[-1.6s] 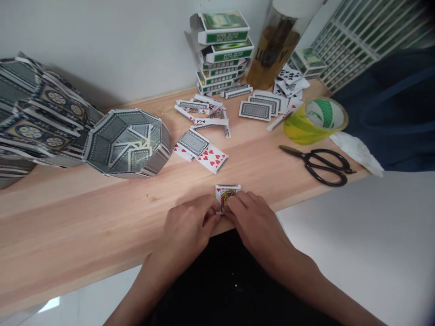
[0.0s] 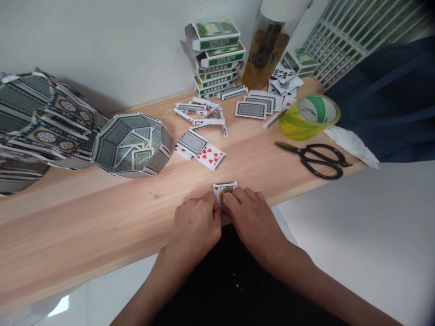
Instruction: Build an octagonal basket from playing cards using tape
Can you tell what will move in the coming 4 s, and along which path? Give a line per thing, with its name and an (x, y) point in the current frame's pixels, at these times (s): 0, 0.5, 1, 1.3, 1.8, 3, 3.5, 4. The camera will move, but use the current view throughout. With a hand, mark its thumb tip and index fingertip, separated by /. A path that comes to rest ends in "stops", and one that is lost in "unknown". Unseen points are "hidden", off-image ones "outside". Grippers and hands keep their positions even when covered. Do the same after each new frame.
left hand: (214, 209)/(215, 214) (214, 205)/(214, 209) (214, 204)/(214, 208) (216, 205)/(215, 209) (215, 205)/(214, 206) (210, 212)/(214, 208) (210, 238)/(227, 211) (199, 234)/(218, 206)
right hand: (231, 206)/(226, 210) (240, 229)/(227, 214) (237, 237)/(223, 232) (237, 234)/(226, 236) (237, 230)/(229, 234) (242, 228)/(222, 210) (245, 227)/(224, 212) (245, 226)/(224, 214)

